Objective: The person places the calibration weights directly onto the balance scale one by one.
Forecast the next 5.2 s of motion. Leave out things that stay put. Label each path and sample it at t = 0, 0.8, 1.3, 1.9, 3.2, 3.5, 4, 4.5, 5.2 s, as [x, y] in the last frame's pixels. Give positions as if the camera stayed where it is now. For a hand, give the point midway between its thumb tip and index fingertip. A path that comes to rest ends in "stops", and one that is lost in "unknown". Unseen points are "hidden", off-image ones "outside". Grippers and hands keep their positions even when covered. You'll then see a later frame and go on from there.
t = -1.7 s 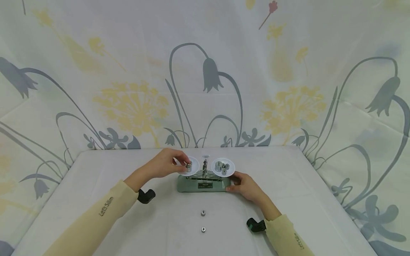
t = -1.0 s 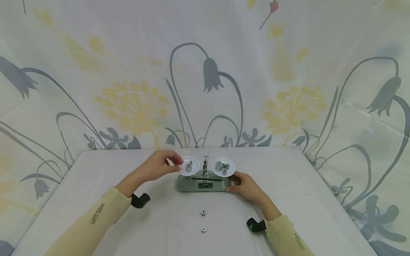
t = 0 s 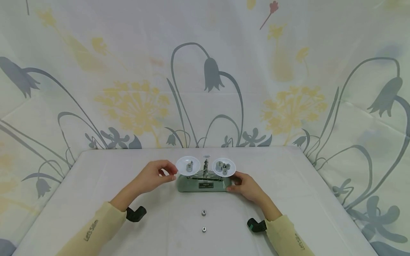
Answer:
left hand: [178, 175] [184, 187] [190, 195] [199, 201] [207, 213] [208, 213] [207, 213] [205, 211] [202, 208]

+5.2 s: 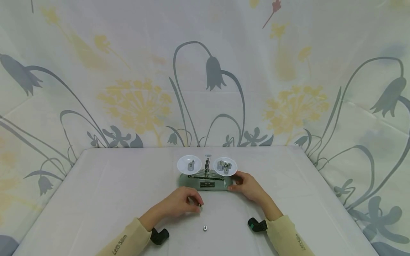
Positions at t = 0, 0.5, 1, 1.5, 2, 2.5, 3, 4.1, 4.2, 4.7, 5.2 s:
small silver calibration weight: [201, 206] [197, 202] [192, 198] [188, 193] [184, 185] [181, 180] [179, 174] [183, 166] [184, 166] stops
left hand: [203, 207] [200, 203] [195, 198] [192, 194] [187, 186] [185, 181] [184, 176] [186, 167] stops

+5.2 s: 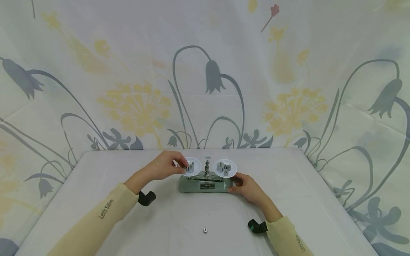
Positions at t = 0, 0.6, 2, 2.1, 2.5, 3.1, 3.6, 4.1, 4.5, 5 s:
left hand: [188, 169] [189, 169] [185, 168] [185, 168] [183, 171] [183, 180] [185, 190] [192, 202] [199, 212] [205, 221]

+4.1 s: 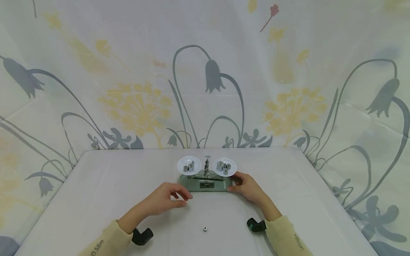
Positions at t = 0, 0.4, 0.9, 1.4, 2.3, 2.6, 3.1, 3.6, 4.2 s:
small silver calibration weight: [205, 229] [205, 229] [205, 229] [205, 229] [206, 229] [206, 228] [205, 227] [205, 226] [203, 219]
left hand: [191, 200] [199, 211] [205, 219] [207, 223] [208, 230] [209, 230] [209, 230] [209, 228] [206, 220]

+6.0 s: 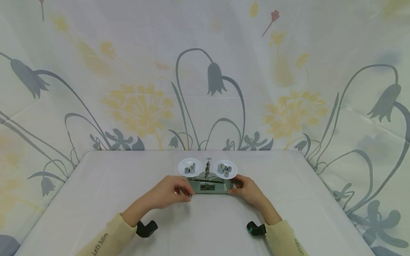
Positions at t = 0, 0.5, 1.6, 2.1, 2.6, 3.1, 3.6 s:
small silver calibration weight: [190, 196] [187, 188] [184, 172] [187, 170] stops
left hand: [195, 197] [191, 189] [186, 174] [187, 172] [188, 169] stops

